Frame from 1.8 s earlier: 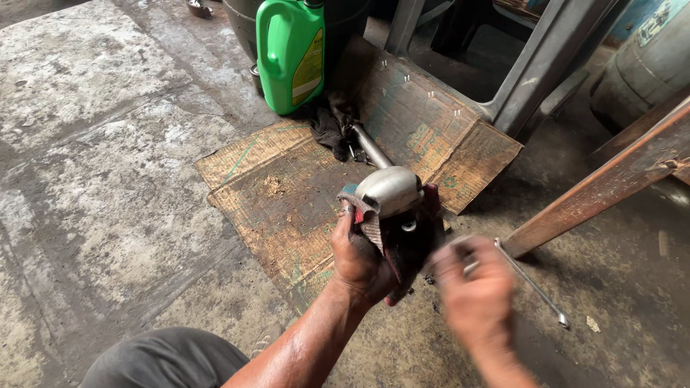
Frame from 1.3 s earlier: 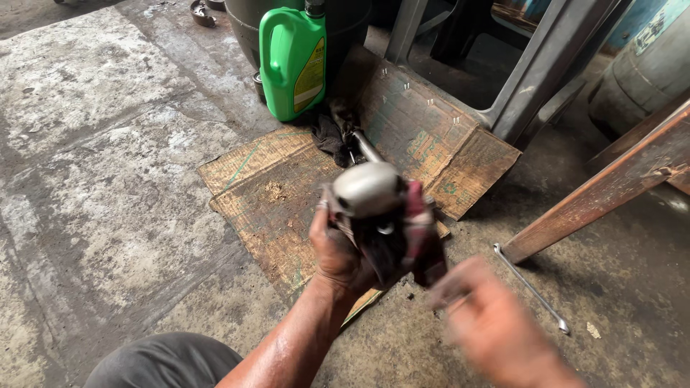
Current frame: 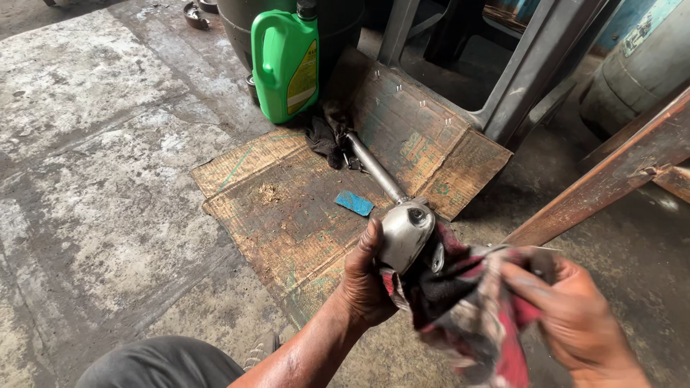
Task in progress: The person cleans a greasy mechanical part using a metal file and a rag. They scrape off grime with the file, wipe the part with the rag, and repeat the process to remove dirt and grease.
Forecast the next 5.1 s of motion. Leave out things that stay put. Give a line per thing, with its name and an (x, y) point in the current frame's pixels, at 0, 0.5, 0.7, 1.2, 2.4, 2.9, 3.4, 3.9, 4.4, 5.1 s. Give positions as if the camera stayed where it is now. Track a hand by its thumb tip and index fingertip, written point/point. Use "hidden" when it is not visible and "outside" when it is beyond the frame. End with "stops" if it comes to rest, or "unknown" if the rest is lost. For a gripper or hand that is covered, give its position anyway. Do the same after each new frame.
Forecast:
greasy metal mechanical part: (410, 239) (414, 245) (423, 253) (437, 265) (440, 266) (437, 265) (433, 261) (435, 256) (426, 251) (411, 248)
dirty red checked rag: (469, 307) (437, 293) (440, 305) (439, 324) (441, 327) (440, 327) (433, 325) (434, 319) (422, 315) (411, 305)
flat metal file: (496, 276) (505, 271) (484, 256) (497, 243) (490, 250) (503, 245) (472, 259) (476, 257) (452, 272) hidden
left hand: (367, 220)/(425, 219) (385, 226)/(434, 235) (392, 233)/(444, 248) (417, 240)/(466, 271) (421, 246)/(462, 269) (413, 240)/(453, 258) (411, 240)/(447, 256) (411, 235)/(447, 250) (398, 229)/(438, 239) (371, 227)/(422, 233)
right hand: (517, 273)/(509, 263) (504, 285)/(503, 267) (469, 258)/(461, 245) (483, 251)/(522, 211) (479, 257)/(508, 215) (494, 247)/(529, 209) (460, 267)/(489, 223) (467, 264)/(495, 226) (440, 297)/(444, 262) (446, 278)/(455, 277)

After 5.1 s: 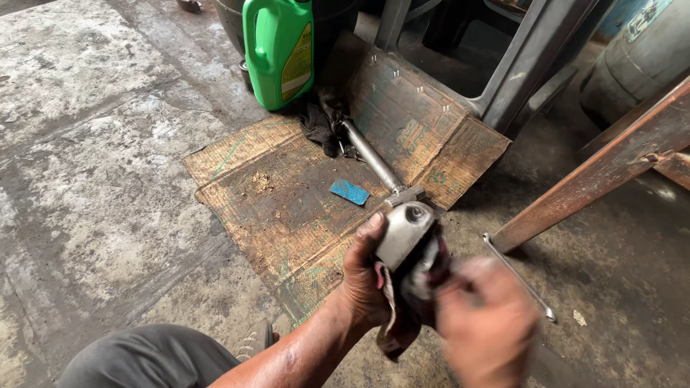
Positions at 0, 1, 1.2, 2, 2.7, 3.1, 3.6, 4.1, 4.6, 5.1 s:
greasy metal mechanical part: (410, 239) (427, 239) (430, 238) (422, 239) (428, 239) (402, 211) (426, 250) (358, 222) (398, 237) (397, 237)
dirty red checked rag: (410, 296) (375, 302) (378, 298) (394, 303) (394, 301) (395, 284) (464, 288) (397, 254) (408, 272) (396, 271)
flat metal file: hidden (477, 265) (488, 265) (508, 249) (468, 248) (507, 253) (492, 241) (422, 287) (443, 250) (423, 265)
left hand: (370, 217)/(422, 224) (414, 216)/(436, 229) (411, 212)/(435, 229) (398, 206)/(430, 218) (411, 205)/(441, 232) (365, 185)/(408, 191) (373, 206)/(436, 207) (317, 211)/(370, 199) (358, 212)/(398, 210) (366, 217)/(380, 219)
right hand: (445, 270)/(455, 269) (502, 276)/(498, 259) (493, 271)/(489, 264) (518, 255)/(521, 244) (473, 251)/(477, 240) (506, 254)/(505, 245) (495, 256)/(478, 218) (423, 296)/(423, 277) (447, 254)/(447, 257) (411, 263)/(416, 260)

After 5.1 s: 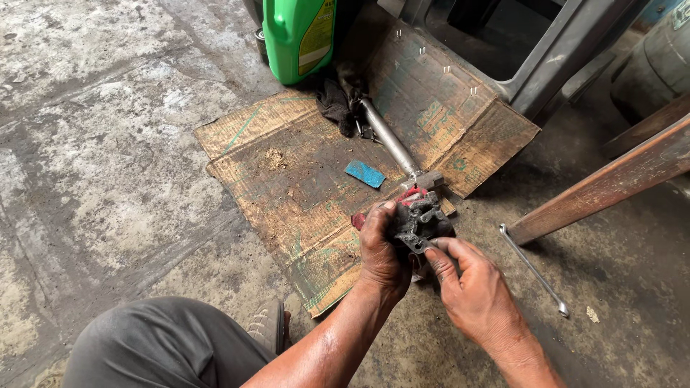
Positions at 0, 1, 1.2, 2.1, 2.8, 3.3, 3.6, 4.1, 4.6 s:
greasy metal mechanical part: (418, 224) (418, 220) (418, 221) (407, 212) (417, 227) (422, 227) (422, 224) (416, 221) (422, 230)
dirty red checked rag: (415, 259) (421, 260) (422, 261) (417, 262) (421, 275) (420, 276) (419, 274) (420, 273) (416, 280)
flat metal file: (444, 254) (451, 237) (453, 230) (440, 283) (457, 233) (466, 225) (457, 228) (472, 229) (472, 234)
left hand: (387, 201)/(401, 204) (387, 202)/(406, 206) (387, 200)/(404, 208) (373, 187)/(400, 193) (384, 189)/(413, 205) (392, 191)/(411, 204) (389, 193)/(409, 205) (374, 190)/(410, 201) (375, 188)/(423, 202)
right hand: (432, 252)/(435, 249) (441, 240)/(456, 227) (448, 234)/(460, 224) (467, 305)/(452, 279) (467, 237)/(471, 237) (472, 235)/(472, 242) (461, 240)/(458, 254) (472, 237)/(474, 236) (468, 237)/(478, 234)

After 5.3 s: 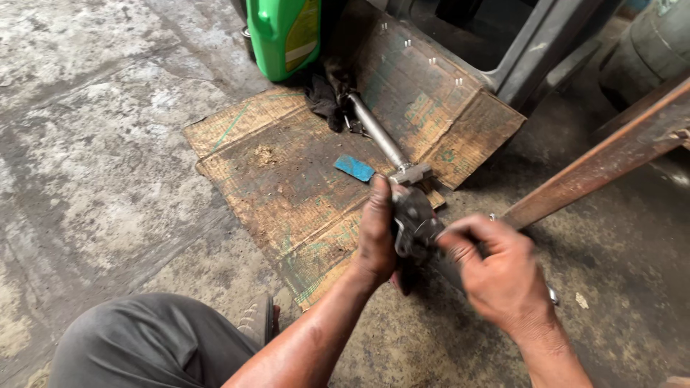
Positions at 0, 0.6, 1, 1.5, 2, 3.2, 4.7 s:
greasy metal mechanical part: (415, 223) (418, 227) (430, 241) (430, 241) (440, 254) (406, 211) (435, 206)
dirty red checked rag: (403, 275) (402, 277) (404, 278) (406, 284) (408, 293) (411, 268) (447, 229)
flat metal file: (453, 239) (449, 235) (447, 233) (447, 225) (457, 217) (501, 235) hidden
left hand: (380, 182)/(418, 203) (390, 184)/(420, 210) (396, 185)/(429, 215) (402, 182)/(435, 214) (417, 196)/(444, 223) (370, 166)/(412, 182) (452, 213)/(439, 193)
right hand: (449, 235)/(449, 235) (440, 252)/(427, 245) (453, 237)/(448, 237) (444, 234)/(443, 229) (454, 225)/(453, 221) (435, 290)/(428, 245) (441, 241)/(443, 223)

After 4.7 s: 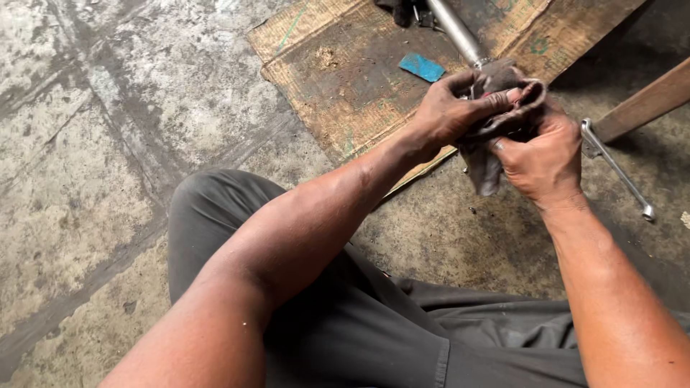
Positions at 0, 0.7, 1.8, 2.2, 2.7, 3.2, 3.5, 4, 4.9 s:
greasy metal mechanical part: (491, 97) (487, 97) (515, 117) (518, 110) (504, 114) (469, 76) (483, 90) (434, 65) (447, 98)
dirty red checked rag: (501, 121) (502, 117) (559, 90) (559, 92) (567, 80) (528, 92) (533, 71) (416, 209) (416, 209)
flat metal file: (565, 133) (565, 133) (565, 133) (565, 133) (565, 133) (565, 133) (565, 133) (565, 133) (554, 152)
left hand: (509, 100)/(499, 84) (521, 119)/(512, 75) (529, 173)/(529, 87) (524, 153)/(527, 87) (512, 151)/(517, 100) (488, 99)/(475, 58) (486, 118)/(472, 66) (428, 51)/(425, 24) (407, 48)/(467, 67)
right hand: (492, 132)/(497, 113) (538, 117)/(533, 112) (569, 96)/(565, 85) (553, 112)/(545, 88) (571, 84)/(573, 66) (564, 95)/(537, 89) (546, 94)/(535, 81) (449, 208)/(446, 190) (532, 185)/(541, 173)

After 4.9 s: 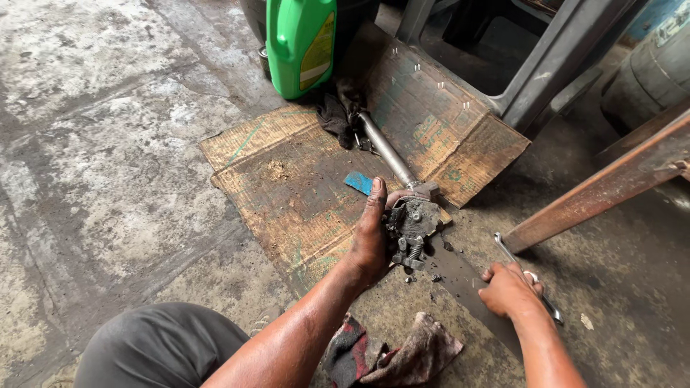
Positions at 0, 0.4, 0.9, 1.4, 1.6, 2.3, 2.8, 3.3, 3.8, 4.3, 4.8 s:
greasy metal mechanical part: (412, 226) (424, 238) (433, 245) (437, 250) (435, 251) (425, 249) (427, 248) (425, 243) (418, 227) (418, 220) (433, 234)
flat metal file: (498, 265) (465, 225) (477, 232) (466, 235) (461, 235) (453, 242) (454, 240) (444, 240) (461, 236) (460, 243) (472, 245)
left hand: (375, 182)/(426, 199) (412, 212)/(431, 206) (419, 207)/(443, 212) (425, 213)/(444, 218) (418, 212)/(442, 222) (402, 204)/(433, 216) (401, 201)/(434, 213) (398, 201)/(430, 216) (390, 190)/(420, 199) (404, 203)/(407, 196) (431, 215)/(431, 203)
right hand: (483, 294)/(488, 282) (471, 236)/(469, 223) (471, 235)/(468, 226) (461, 236)/(457, 230) (463, 237)/(458, 229) (459, 236)/(455, 231) (453, 240)/(449, 233) (443, 249)/(435, 243) (461, 239)/(460, 230) (441, 242)/(447, 240) (450, 236)/(458, 229)

